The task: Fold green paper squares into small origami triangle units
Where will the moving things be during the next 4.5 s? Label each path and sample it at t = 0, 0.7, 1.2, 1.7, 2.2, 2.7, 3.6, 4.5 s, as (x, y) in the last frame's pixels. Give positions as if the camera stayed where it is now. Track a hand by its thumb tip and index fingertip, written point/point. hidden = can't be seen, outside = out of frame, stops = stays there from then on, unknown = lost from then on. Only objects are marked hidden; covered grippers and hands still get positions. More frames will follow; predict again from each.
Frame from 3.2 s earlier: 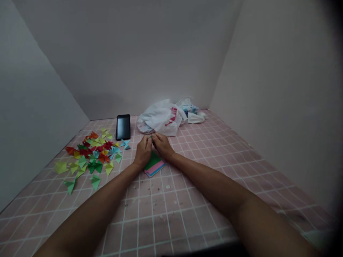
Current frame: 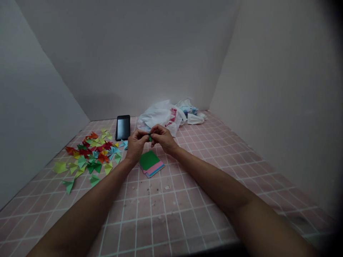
right hand: (151, 136)/(152, 133) (152, 135)/(152, 134) (149, 131)/(152, 136) (151, 133)/(154, 139) (148, 136)/(151, 143) (148, 133)/(154, 141) (149, 134)/(152, 141) (147, 136)/(151, 138)

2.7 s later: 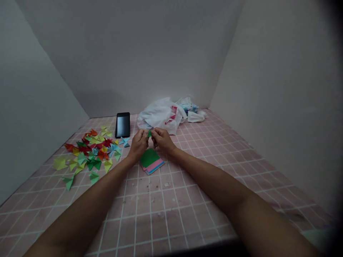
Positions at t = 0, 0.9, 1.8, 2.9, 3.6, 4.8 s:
small green folded origami paper: (150, 133) (149, 135) (149, 136) (148, 135) (137, 143) (155, 159)
left hand: (151, 130)/(148, 138) (149, 134)/(149, 139) (147, 132)/(147, 136) (150, 135)/(147, 135) (135, 147)/(131, 143) (154, 163)/(151, 160)
right hand: (148, 130)/(153, 138) (148, 132)/(152, 138) (147, 133)/(151, 136) (149, 137)/(151, 136) (139, 146)/(140, 146) (154, 165)/(159, 166)

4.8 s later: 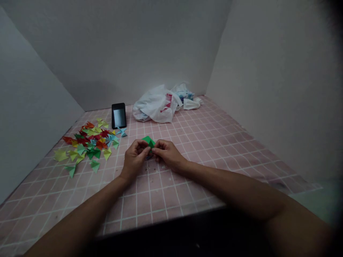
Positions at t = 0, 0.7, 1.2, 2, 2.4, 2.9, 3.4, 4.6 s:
right hand: (150, 150)/(155, 151) (152, 147)/(153, 144) (153, 147)/(152, 148) (153, 150)/(153, 149) (153, 150)/(154, 151) (154, 149)/(155, 150) (153, 150)/(153, 151) (151, 151)/(144, 151)

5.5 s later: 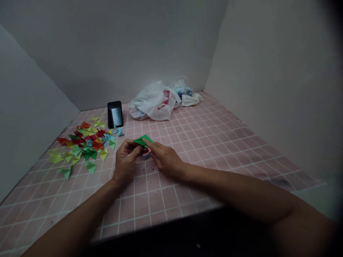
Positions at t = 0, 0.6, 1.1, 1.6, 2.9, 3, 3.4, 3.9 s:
small green folded origami paper: (140, 142) (148, 148) (149, 149) (149, 150) (149, 146) stops
left hand: (145, 146)/(139, 145) (150, 151)/(148, 150) (149, 152)/(150, 151) (149, 152)/(150, 153) (147, 148)/(143, 148) (147, 147)/(140, 145) (148, 148)/(140, 144) (151, 149)/(145, 146)
right hand: (150, 154)/(139, 142) (150, 149)/(149, 151) (150, 149)/(151, 149) (151, 150)/(153, 153) (154, 149)/(155, 144) (153, 150)/(154, 146) (149, 152)/(154, 151) (151, 150)/(156, 151)

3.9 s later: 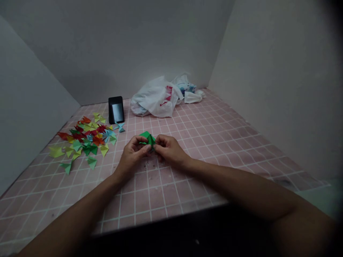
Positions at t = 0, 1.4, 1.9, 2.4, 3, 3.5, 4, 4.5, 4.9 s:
small green folded origami paper: (151, 141) (150, 146) (150, 149) (152, 148) (152, 149) (152, 152) (152, 153) stops
left hand: (152, 146)/(146, 142) (150, 144)/(145, 144) (151, 146)/(145, 146) (153, 148)/(147, 147) (151, 146)/(150, 150) (151, 146)/(148, 148) (151, 147)/(148, 148) (151, 147)/(149, 149) (150, 146)/(149, 147)

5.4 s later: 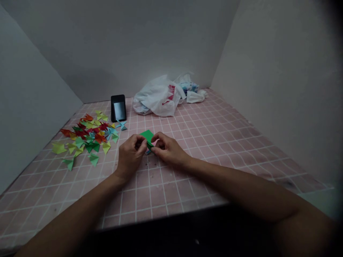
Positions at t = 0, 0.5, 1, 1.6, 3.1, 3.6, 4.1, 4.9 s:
left hand: (146, 141)/(145, 144) (149, 142)/(147, 143) (154, 147)/(154, 145) (148, 141)/(146, 139) (154, 146)/(150, 143) (153, 148)/(148, 144) stops
right hand: (150, 149)/(152, 144) (159, 145)/(155, 144) (157, 145)/(153, 142) (152, 142)/(155, 142) (151, 145)/(156, 139) stops

